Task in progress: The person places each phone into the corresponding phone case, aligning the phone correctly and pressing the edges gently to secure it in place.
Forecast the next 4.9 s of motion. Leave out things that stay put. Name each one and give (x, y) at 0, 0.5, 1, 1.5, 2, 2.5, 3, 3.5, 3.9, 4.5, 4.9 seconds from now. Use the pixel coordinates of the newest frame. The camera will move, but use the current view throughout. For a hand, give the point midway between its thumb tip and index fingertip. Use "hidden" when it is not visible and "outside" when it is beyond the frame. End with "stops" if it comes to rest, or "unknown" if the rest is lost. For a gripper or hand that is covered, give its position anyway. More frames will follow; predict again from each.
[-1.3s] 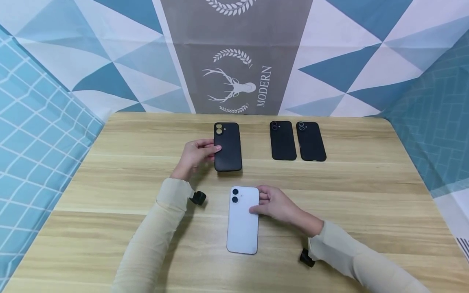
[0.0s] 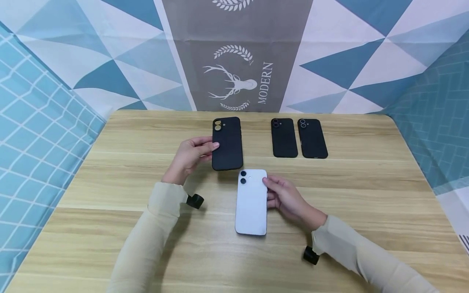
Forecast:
black phone case: (227, 144) (236, 157) (249, 175) (255, 184) (256, 186) (258, 186) (258, 187) (258, 194) (264, 201) (268, 204) (269, 203)
white smartphone: (251, 202) (255, 193) (258, 190) (261, 187) (261, 187) (259, 187) (258, 187) (258, 194) (264, 201) (268, 204) (269, 203)
left hand: (211, 142) (221, 154) (234, 171) (240, 179) (242, 182) (243, 183) (245, 187) (244, 178) (244, 173) (246, 178) (247, 181)
right hand: (256, 181) (265, 173) (269, 167) (271, 163) (273, 164) (273, 164) (267, 166) (261, 172) (258, 176) stops

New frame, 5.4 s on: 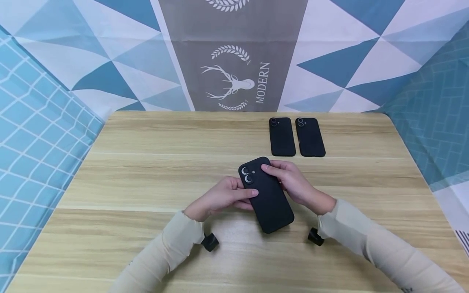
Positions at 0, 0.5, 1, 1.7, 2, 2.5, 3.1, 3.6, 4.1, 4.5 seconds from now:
black phone case: (266, 195) (252, 169) (233, 151) (238, 151) (237, 153) (241, 166) (256, 183) (258, 186) stops
white smartphone: (266, 195) (252, 169) (233, 151) (238, 151) (237, 153) (241, 166) (256, 183) (258, 186) stops
left hand: (254, 197) (243, 173) (226, 159) (231, 157) (234, 157) (234, 163) (254, 180) (257, 182) stops
right hand: (258, 168) (263, 161) (251, 180) (252, 170) (250, 173) (264, 157) (263, 156) (264, 154) (266, 158) (264, 155)

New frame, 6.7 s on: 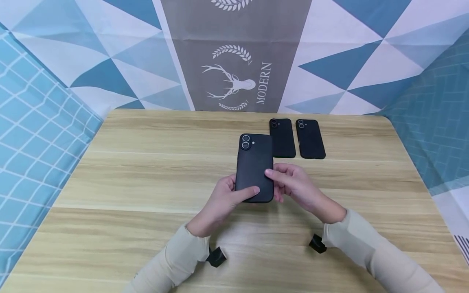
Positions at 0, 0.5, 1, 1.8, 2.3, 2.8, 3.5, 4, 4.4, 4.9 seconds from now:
black phone case: (255, 168) (254, 166) (253, 165) (250, 162) (251, 163) (250, 161) (248, 148) (249, 139) stops
white smartphone: (255, 168) (254, 166) (253, 165) (250, 162) (251, 163) (250, 161) (248, 148) (249, 139) stops
left hand: (255, 186) (255, 184) (254, 184) (251, 181) (234, 170) (230, 168) (231, 152) (234, 143) stops
right hand: (264, 176) (261, 174) (262, 173) (260, 182) (259, 182) (257, 181) (260, 153) (259, 145) (257, 140) (255, 139)

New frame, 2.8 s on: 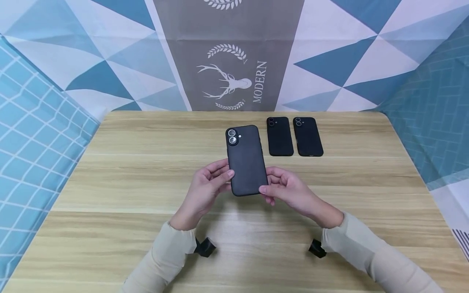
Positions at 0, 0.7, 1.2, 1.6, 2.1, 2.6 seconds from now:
black phone case: (247, 160) (245, 147) (246, 138) stops
white smartphone: (247, 160) (245, 147) (246, 138) stops
left hand: (227, 167) (228, 151) (231, 142) stops
right hand: (255, 180) (257, 151) (256, 144) (254, 139) stops

